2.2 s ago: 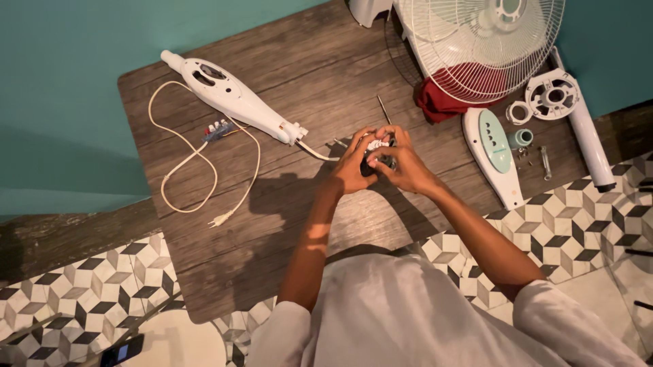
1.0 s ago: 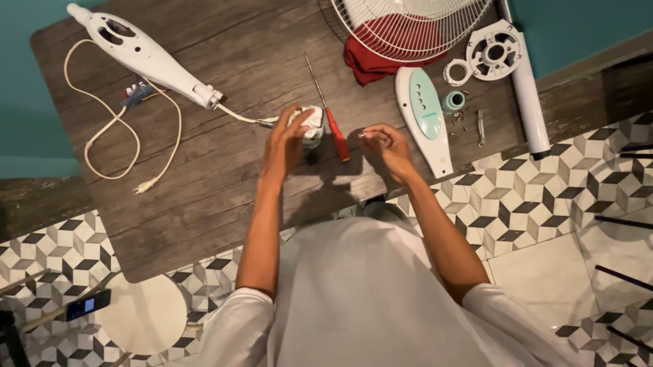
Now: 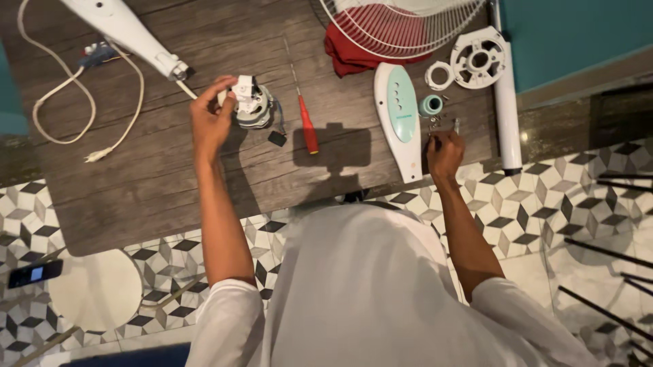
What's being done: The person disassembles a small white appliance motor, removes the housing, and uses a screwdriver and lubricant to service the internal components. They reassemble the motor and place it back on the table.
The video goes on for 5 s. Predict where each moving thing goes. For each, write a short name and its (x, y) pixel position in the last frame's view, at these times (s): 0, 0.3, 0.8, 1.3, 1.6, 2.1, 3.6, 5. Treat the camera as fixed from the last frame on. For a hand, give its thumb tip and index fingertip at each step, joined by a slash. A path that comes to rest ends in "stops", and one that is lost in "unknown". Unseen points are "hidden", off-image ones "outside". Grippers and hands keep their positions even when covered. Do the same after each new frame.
small fan motor with white gearbox: (251, 103) (255, 103) (240, 103) (191, 114) (187, 118) (189, 100) stops
red-handled screwdriver: (302, 100) (302, 100) (302, 100) (288, 102) (281, 83) (262, 85) (216, 59) (173, 103)
left hand: (233, 95)/(234, 82) (241, 95)/(243, 84) (230, 95)/(235, 85) (180, 111)/(181, 99) (185, 111)/(183, 104) (188, 86)/(189, 82) (188, 84)/(188, 80) (190, 82)/(189, 73)
right hand: (433, 139)/(434, 135) (441, 138)/(443, 133) (361, 153)/(362, 148) (288, 142)/(298, 132) (280, 105)/(291, 94) (242, 79)/(274, 41) (167, 41)/(191, 4) (119, 128)/(110, 93)

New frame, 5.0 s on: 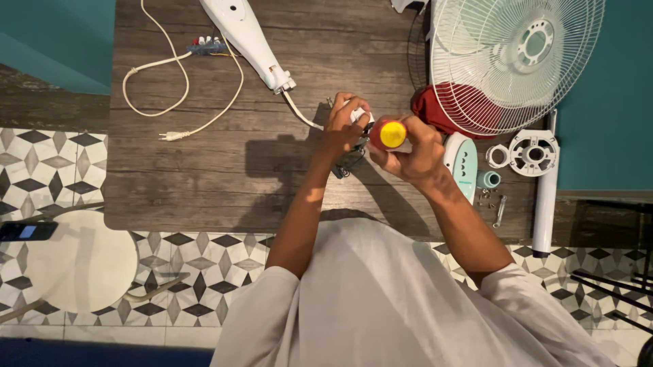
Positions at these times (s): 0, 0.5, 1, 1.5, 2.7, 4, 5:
red-handled screwdriver: (382, 134) (410, 117) (419, 116) (421, 112) (416, 114) (419, 111) (409, 129)
left hand: (367, 116)/(365, 108) (366, 118)/(364, 109) (365, 115)/(364, 106) (359, 109)/(356, 101) (358, 106)/(353, 97) (361, 108)/(358, 99) (365, 106)/(363, 97)
right hand: (367, 144)/(405, 120) (416, 113)/(453, 99) (435, 106)/(469, 96) (443, 99)/(477, 90) (438, 105)/(475, 97) (445, 97)/(479, 91) (412, 131)/(445, 121)

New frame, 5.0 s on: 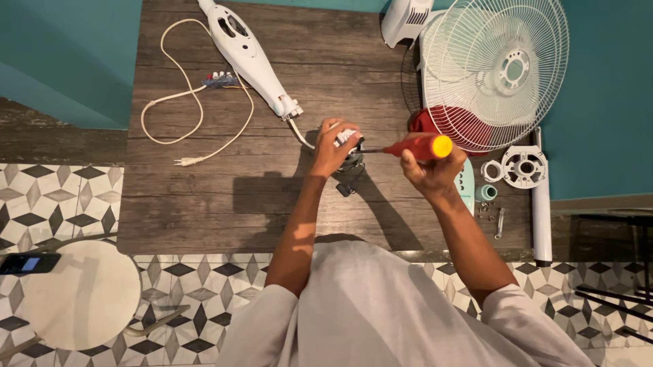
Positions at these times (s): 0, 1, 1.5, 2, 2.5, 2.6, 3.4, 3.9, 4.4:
red-handled screwdriver: (398, 149) (400, 105) (393, 121) (395, 122) (390, 118) (388, 119) (382, 118) (383, 111) (389, 106)
right hand: (401, 150)/(429, 139) (401, 87)/(428, 60) (419, 85)/(407, 80) (419, 90)/(405, 98) (400, 86)/(406, 67) (397, 89)/(414, 62) (412, 87)/(415, 57) (407, 88)/(416, 59) (405, 84)/(412, 49)

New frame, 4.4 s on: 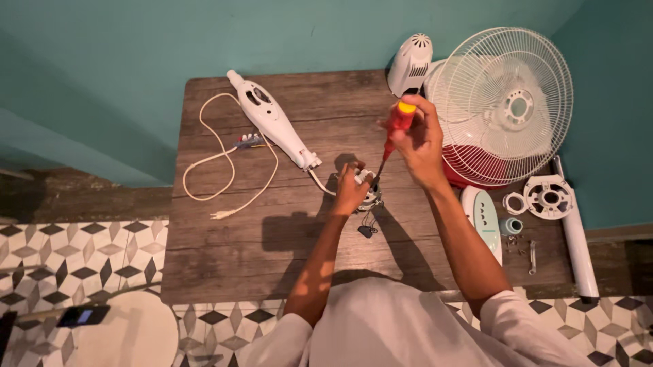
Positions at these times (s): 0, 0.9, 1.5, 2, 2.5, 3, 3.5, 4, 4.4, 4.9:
red-handled screwdriver: (389, 149) (384, 143) (382, 143) (387, 147) (388, 148) (389, 148) (394, 149) (397, 148) (420, 150) (448, 170)
right hand: (400, 129)/(404, 99) (386, 132)/(395, 96) (368, 150)/(375, 122) (381, 152)/(384, 134) (384, 160)/(382, 145) (384, 167)/(381, 151) (386, 167)/(382, 151) (389, 166)/(384, 148) (404, 166)/(407, 159) (427, 184)/(434, 177)

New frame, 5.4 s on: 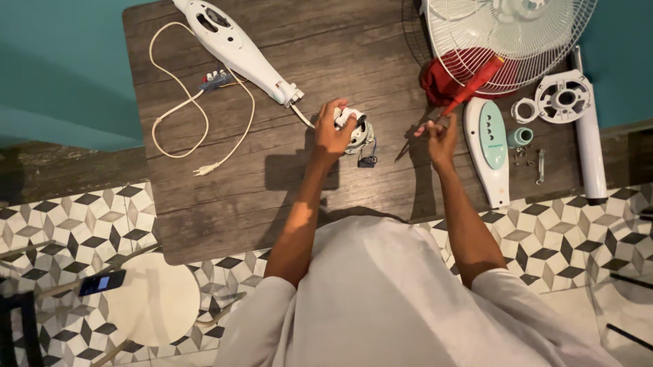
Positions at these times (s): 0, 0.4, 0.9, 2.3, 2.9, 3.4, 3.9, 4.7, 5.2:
small fan motor with white gearbox: (354, 129) (356, 123) (356, 124) (395, 127) (389, 131) (375, 132) (365, 135) (349, 129) (358, 127)
red-handled screwdriver: (451, 107) (413, 124) (391, 137) stops
left hand: (353, 116)/(344, 101) (359, 111)/(350, 95) (361, 110)/(352, 95) (404, 119)/(397, 106) (389, 114)/(377, 105) (367, 116)/(356, 106) (362, 124)/(356, 113) (353, 114)/(339, 97) (358, 114)/(349, 104)
right hand: (430, 121)/(439, 115) (410, 137)/(412, 127) (407, 145)/(404, 143) (481, 185)/(483, 182) (520, 169)/(520, 166) (509, 184)/(509, 180) (439, 178)/(444, 168) (409, 181)/(411, 179) (509, 173)/(512, 168)

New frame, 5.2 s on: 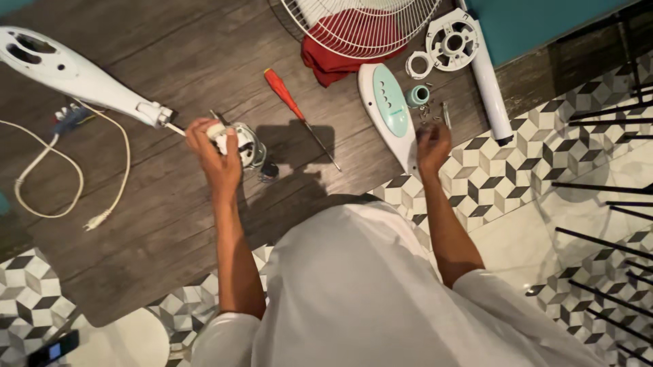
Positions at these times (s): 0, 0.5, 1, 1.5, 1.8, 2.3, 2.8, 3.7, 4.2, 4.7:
small fan motor with white gearbox: (237, 146) (249, 137) (255, 140) (254, 141) (250, 144) (249, 148) (253, 149) (251, 151) (248, 153) (245, 156)
left hand: (231, 132)/(216, 124) (245, 122)/(215, 105) (251, 126)/(231, 108) (247, 128)/(227, 111) (239, 132)/(220, 115) (236, 138)/(215, 122) (241, 141)/(220, 125) (241, 147)/(220, 130) (235, 149)/(215, 134) (226, 152)/(208, 138)
right hand: (427, 127)/(429, 121) (437, 112)/(438, 108) (442, 110)/(440, 102) (440, 115)/(438, 108) (435, 114)/(436, 109) (449, 116)/(447, 110) (442, 121)/(444, 116) (440, 109)/(442, 105) (438, 105)/(439, 99) (443, 107)/(442, 103)

